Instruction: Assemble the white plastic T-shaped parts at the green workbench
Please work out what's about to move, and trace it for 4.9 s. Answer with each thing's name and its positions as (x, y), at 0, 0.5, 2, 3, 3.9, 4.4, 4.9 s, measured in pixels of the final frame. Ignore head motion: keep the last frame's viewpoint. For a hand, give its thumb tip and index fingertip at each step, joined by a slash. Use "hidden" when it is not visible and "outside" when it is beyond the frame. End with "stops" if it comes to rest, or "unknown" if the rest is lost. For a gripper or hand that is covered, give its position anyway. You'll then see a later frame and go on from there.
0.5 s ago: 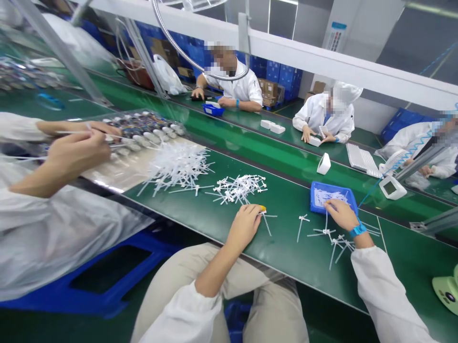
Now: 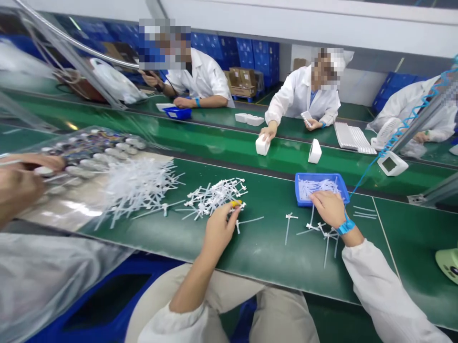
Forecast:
white T-shaped part with tubes: (241, 206) (256, 209) stops
white T-shaped connector with tubes: hidden hidden (277, 248) (282, 252) (284, 254) stops
left hand: (239, 209)/(240, 207) (251, 206)/(252, 201) (275, 245)/(283, 244) (280, 248)/(281, 245) (282, 248)/(280, 244) (283, 247)/(284, 235) (284, 249)/(281, 243)
right hand: (312, 197)/(311, 201) (313, 196)/(309, 198) (290, 248)/(277, 248) (287, 243)/(284, 245) (285, 244)/(284, 243) (286, 245)/(279, 244) (285, 243)/(287, 249)

